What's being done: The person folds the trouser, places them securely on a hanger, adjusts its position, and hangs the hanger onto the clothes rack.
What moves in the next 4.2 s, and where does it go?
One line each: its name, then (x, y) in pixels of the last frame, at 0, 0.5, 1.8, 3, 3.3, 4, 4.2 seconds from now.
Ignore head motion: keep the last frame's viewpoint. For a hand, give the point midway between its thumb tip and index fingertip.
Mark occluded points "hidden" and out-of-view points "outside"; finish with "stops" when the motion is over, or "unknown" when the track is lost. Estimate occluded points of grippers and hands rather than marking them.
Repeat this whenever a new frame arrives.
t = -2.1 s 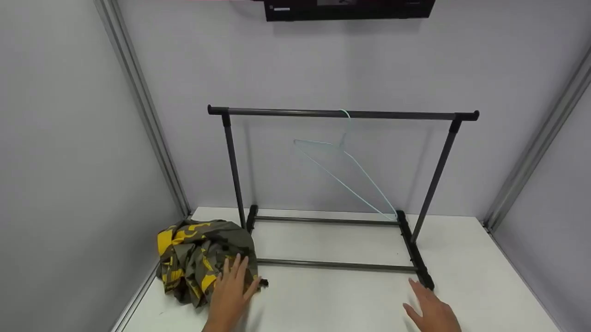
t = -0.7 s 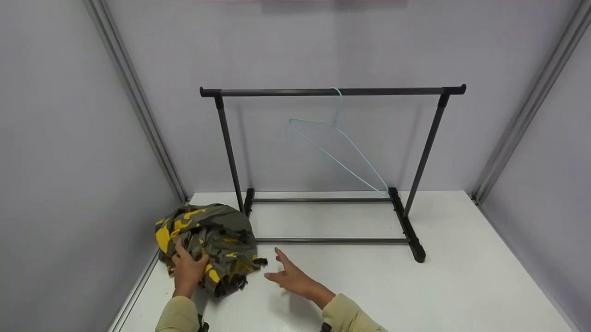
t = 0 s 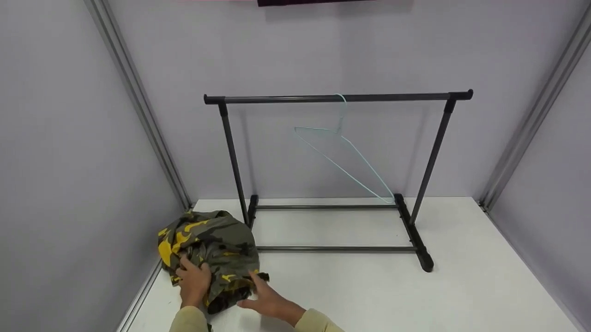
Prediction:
green and yellow camouflage trousers: (211, 255) (207, 254) (204, 262) (222, 278) (231, 281) (248, 281) (265, 275)
left hand: (191, 261) (189, 266) (186, 274) (248, 272) (266, 266) (280, 266) (274, 266)
right hand: (243, 285) (236, 297) (242, 295) (270, 280) (287, 279) (329, 253) (344, 248)

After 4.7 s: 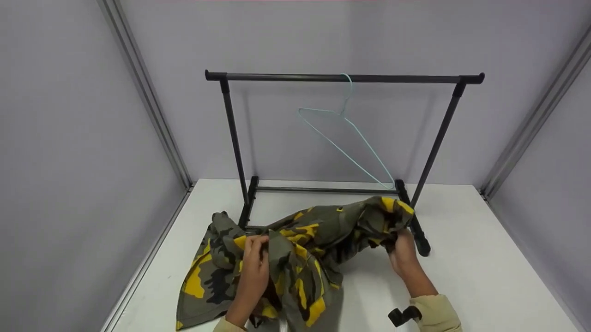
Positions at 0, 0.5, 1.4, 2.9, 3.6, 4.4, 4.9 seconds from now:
green and yellow camouflage trousers: (291, 255) (305, 258) (317, 261) (328, 269) (314, 267) stops
left hand: (268, 243) (277, 243) (255, 281) (214, 256) (358, 269) (363, 241) (374, 252)
right hand: (388, 220) (422, 228) (442, 244) (465, 249) (391, 245) (397, 241) (392, 241)

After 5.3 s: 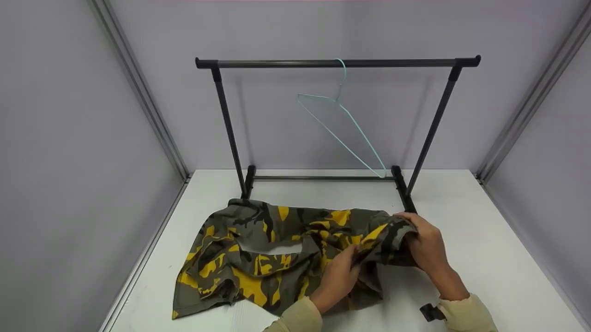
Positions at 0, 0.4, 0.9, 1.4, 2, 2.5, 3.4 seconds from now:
green and yellow camouflage trousers: (309, 253) (313, 253) (315, 252) (325, 251) (335, 252) (334, 242) hidden
left hand: (361, 254) (360, 249) (353, 269) (347, 291) (284, 283) (247, 247) unknown
right hand: (398, 220) (414, 212) (430, 210) (446, 208) (468, 212) (467, 212) unknown

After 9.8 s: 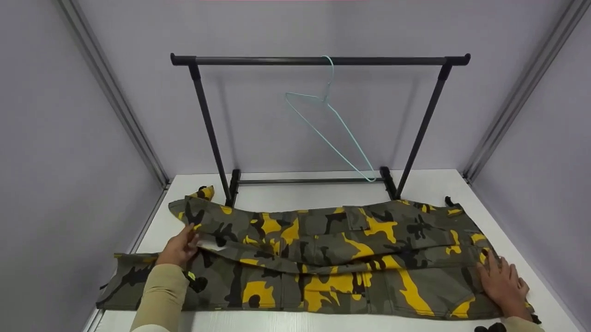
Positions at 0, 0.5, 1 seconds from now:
left hand: (193, 227) (183, 198) (156, 191)

